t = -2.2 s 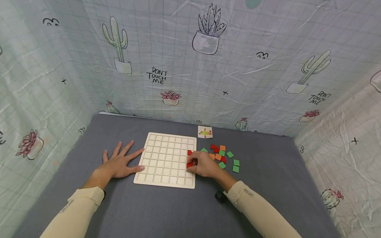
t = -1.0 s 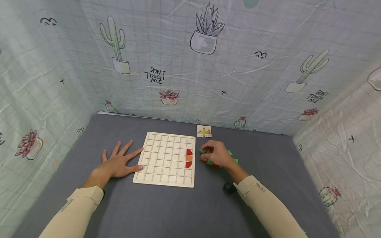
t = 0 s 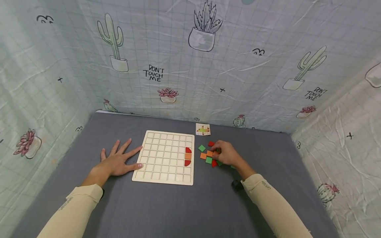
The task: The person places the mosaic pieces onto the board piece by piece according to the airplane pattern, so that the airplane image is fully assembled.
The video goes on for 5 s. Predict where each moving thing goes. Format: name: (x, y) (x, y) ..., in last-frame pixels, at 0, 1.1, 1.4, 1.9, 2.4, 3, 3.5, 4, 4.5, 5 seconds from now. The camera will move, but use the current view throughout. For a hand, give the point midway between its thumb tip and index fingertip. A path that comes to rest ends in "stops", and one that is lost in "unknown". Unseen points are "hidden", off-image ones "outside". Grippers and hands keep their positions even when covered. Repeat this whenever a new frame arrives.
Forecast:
orange square tile: (210, 153) (209, 153) (207, 152) (203, 153) (200, 154) (197, 154) (194, 155) (192, 156) (190, 157) (188, 156)
right hand: (210, 155) (208, 155) (206, 154) (202, 155) (199, 156) (196, 156) (193, 157) (190, 158) (188, 158) (187, 158)

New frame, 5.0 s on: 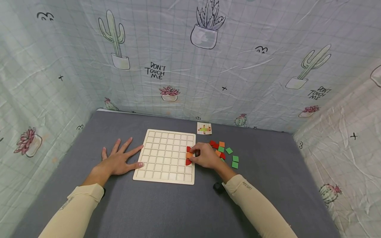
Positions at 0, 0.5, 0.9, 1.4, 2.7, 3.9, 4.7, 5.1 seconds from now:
right hand: (188, 157) (186, 156) (184, 156) (182, 156) (180, 156) (202, 143) (220, 140) (223, 142)

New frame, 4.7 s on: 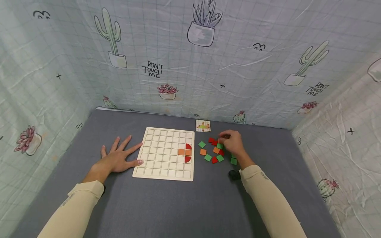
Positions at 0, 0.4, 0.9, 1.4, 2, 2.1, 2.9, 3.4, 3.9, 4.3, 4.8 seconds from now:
orange square tile: (220, 141) (220, 141) (220, 141) (220, 140) (221, 141) (221, 141) (221, 142) (219, 142) (217, 143) (215, 145) (212, 146)
right hand: (218, 138) (222, 140) (222, 142) (221, 142) (220, 143) (220, 142) (220, 143) (219, 144) (216, 146) (214, 146) (212, 148)

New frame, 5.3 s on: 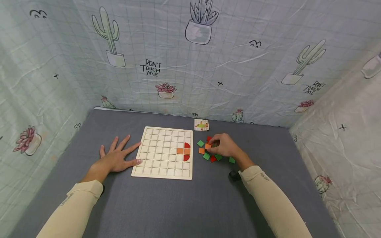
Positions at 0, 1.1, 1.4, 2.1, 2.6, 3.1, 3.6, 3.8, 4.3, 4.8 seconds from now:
orange square tile: (208, 147) (201, 149) (199, 150) (196, 152) (193, 153) (191, 154) (189, 154) (189, 155) (186, 155) (183, 156)
right hand: (207, 149) (200, 151) (198, 152) (194, 154) (192, 155) (190, 156) (188, 156) (187, 157) (184, 157) (181, 158)

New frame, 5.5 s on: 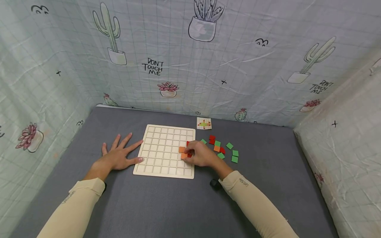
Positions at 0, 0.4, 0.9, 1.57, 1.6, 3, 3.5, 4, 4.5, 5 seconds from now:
right hand: (183, 158) (181, 157) (180, 159) (179, 159) (179, 159) (192, 147) (203, 143) (201, 145) stops

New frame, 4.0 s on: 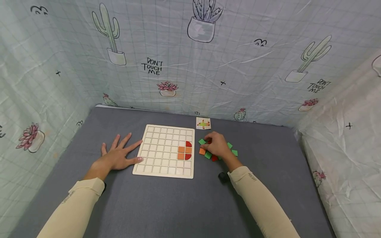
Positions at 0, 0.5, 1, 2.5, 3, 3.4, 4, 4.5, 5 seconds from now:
green square tile: (202, 141) (200, 142) (200, 143) (187, 148) (184, 149) (183, 148) (181, 148) (179, 148) (177, 148)
right hand: (201, 144) (200, 144) (200, 145) (187, 150) (185, 150) (183, 150) (181, 150) (180, 150) (178, 149)

